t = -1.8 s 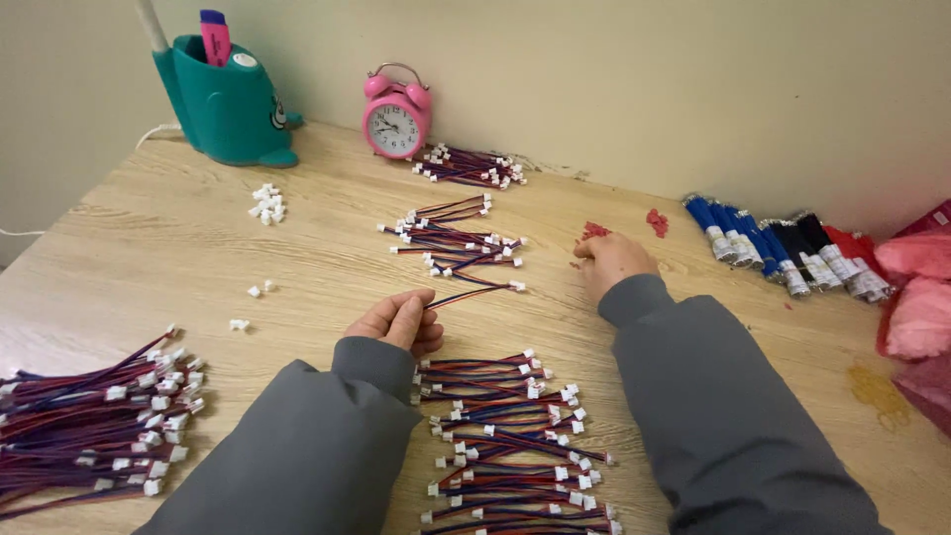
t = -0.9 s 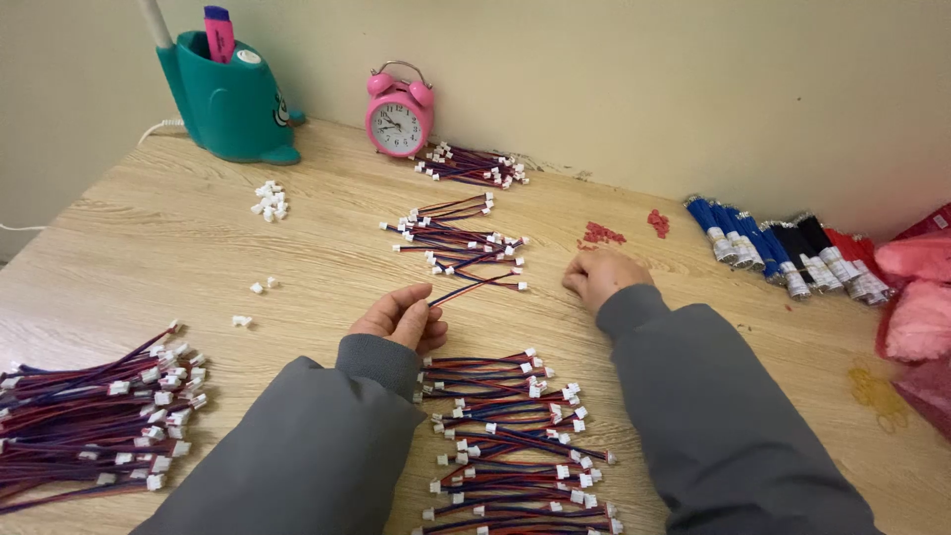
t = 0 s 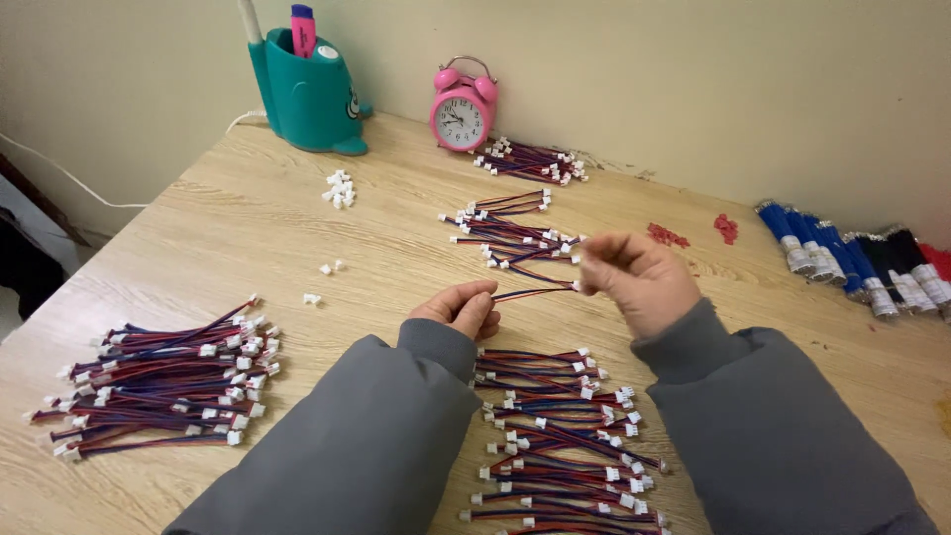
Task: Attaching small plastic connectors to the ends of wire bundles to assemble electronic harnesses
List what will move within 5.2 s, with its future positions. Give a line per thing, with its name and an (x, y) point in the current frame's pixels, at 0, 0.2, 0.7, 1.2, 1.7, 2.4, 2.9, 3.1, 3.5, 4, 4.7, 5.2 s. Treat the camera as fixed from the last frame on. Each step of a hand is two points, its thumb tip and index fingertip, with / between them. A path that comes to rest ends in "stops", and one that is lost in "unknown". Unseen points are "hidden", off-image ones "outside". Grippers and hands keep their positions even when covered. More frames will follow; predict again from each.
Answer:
left hand: (487, 298)/(491, 287) (491, 298)/(495, 289) (490, 299)/(496, 290) (489, 300)/(496, 290) (488, 300)/(495, 287) (503, 307)/(494, 278) stops
right hand: (580, 268)/(586, 250) (556, 285)/(559, 270) (556, 282)/(554, 264) (555, 277)/(547, 270) (534, 309)/(530, 287) (512, 307)/(508, 303) stops

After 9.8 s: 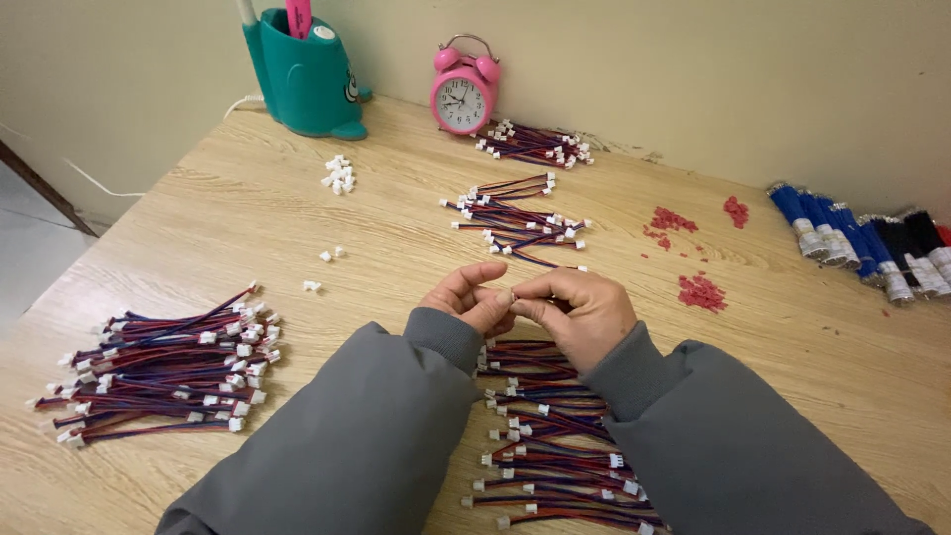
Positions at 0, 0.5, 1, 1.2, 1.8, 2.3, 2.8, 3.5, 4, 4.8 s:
red and blue wire with white connectors: (535, 300) (538, 305) (549, 321) (530, 338) (530, 338) (530, 338) (530, 338) (530, 338) hidden hidden
red and blue wire with white connectors: hidden hidden hidden (534, 240) (518, 243) (530, 281) (543, 282) (523, 281) (504, 282) (521, 287)
left hand: (506, 296)/(501, 272) (511, 300)/(502, 269) (498, 311)/(497, 275) (493, 313)/(494, 273) (494, 282)/(483, 262) (487, 281)/(486, 274) (485, 283)/(486, 276) (489, 279)/(490, 270) (489, 280)/(492, 273) (498, 287)/(487, 265)
right hand: (511, 297)/(509, 291) (526, 306)/(515, 293) (548, 272)/(546, 261) (536, 246)/(535, 232) (517, 243)/(520, 244) (555, 252)/(547, 241) (644, 254)/(644, 253) (561, 258)/(559, 247) (503, 304)/(503, 280) (502, 289)/(500, 283)

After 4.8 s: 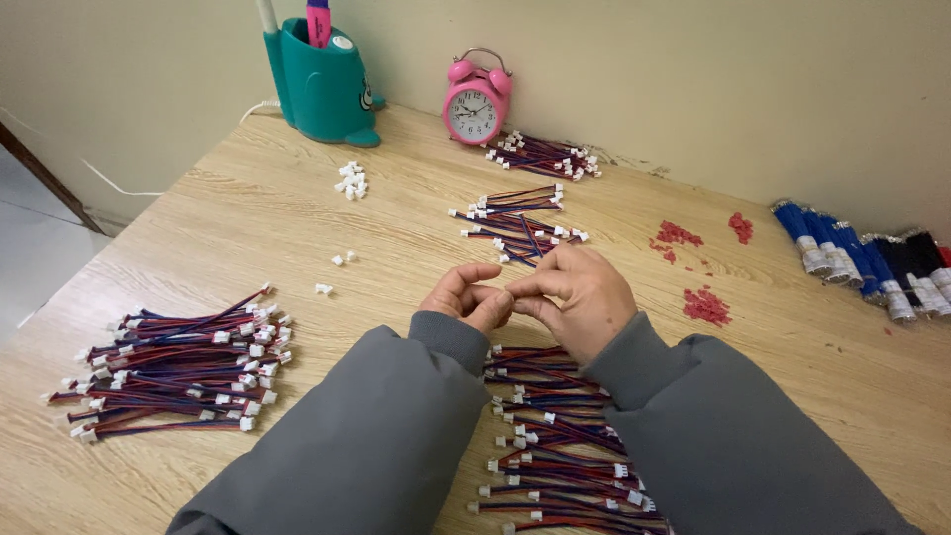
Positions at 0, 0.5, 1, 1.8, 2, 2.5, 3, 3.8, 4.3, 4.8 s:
red and blue wire with white connectors: (532, 296) (533, 298) (538, 301) (554, 327) (543, 336) stops
red and blue wire with white connectors: hidden hidden hidden (534, 259) (541, 261) (543, 310) (552, 289) (540, 275) (549, 295) (524, 292)
left hand: (507, 295)/(497, 273) (504, 294)/(494, 273) (507, 297)/(497, 271) (505, 318)/(509, 284) (507, 296)/(495, 272) (487, 286)/(495, 276) (486, 289)/(494, 274) (496, 292)/(502, 281) (496, 296)/(503, 285) (507, 294)/(502, 270)
right hand: (513, 297)/(511, 292) (509, 298)/(510, 298) (525, 308)/(517, 297) (543, 272)/(560, 272) (564, 261)/(573, 260) (630, 264)/(636, 263) (675, 252)/(664, 244) (640, 251)/(643, 249) (644, 237)/(647, 245) (542, 289)/(538, 269)

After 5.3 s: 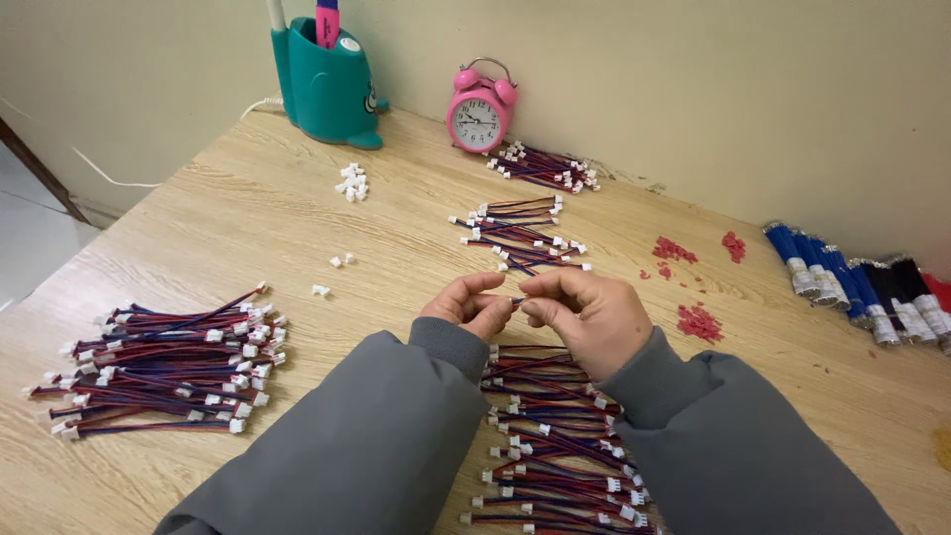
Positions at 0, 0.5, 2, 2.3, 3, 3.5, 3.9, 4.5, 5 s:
red and blue wire with white connectors: (523, 300) (529, 306) (547, 326) (539, 340) stops
red and blue wire with white connectors: (526, 269) (526, 269) (526, 269) (534, 274) (539, 319) (530, 291) (535, 292) stops
left hand: (509, 305)/(499, 280) (505, 306)/(500, 281) (501, 319)/(501, 293) (502, 307)/(506, 292) (494, 296)/(495, 290) stops
right hand: (529, 304)/(524, 288) (508, 304)/(510, 301) (545, 274)/(547, 263) (538, 282)/(549, 277) (610, 261)/(615, 260) (656, 280)/(644, 280) (654, 283)/(652, 279) (650, 282)/(647, 284) (648, 283)/(648, 276)

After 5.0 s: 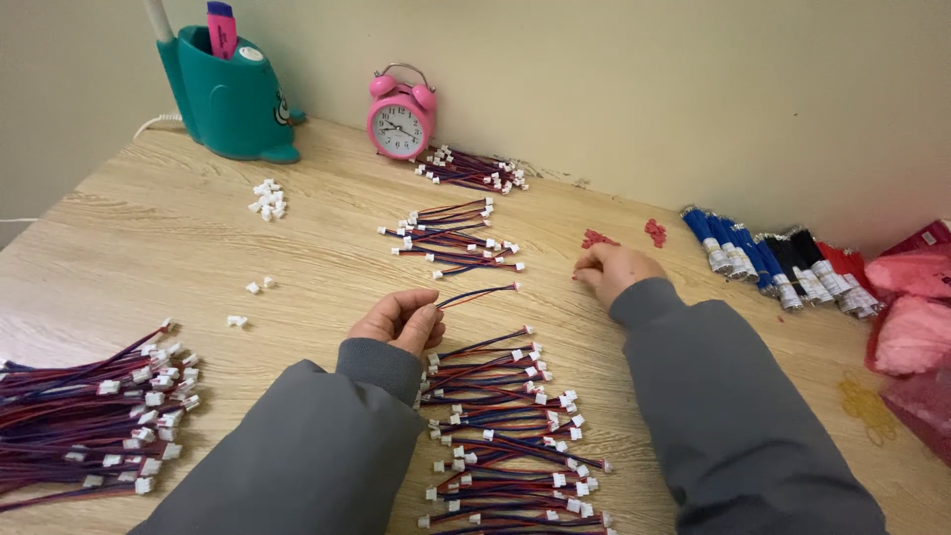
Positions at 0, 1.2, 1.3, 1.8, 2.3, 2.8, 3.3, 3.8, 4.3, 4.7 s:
red and blue wire with white connectors: (475, 293) (476, 294) (477, 294) (462, 297) (462, 304) (464, 306) stops
right hand: (580, 275)/(579, 268) (581, 256)/(582, 257) (571, 256)/(575, 257) (482, 314)/(477, 286) (463, 313)/(462, 290) (445, 313)/(441, 294) (446, 311)/(438, 298) (447, 314)/(438, 287) (440, 314)/(436, 290) (437, 313)/(431, 295)

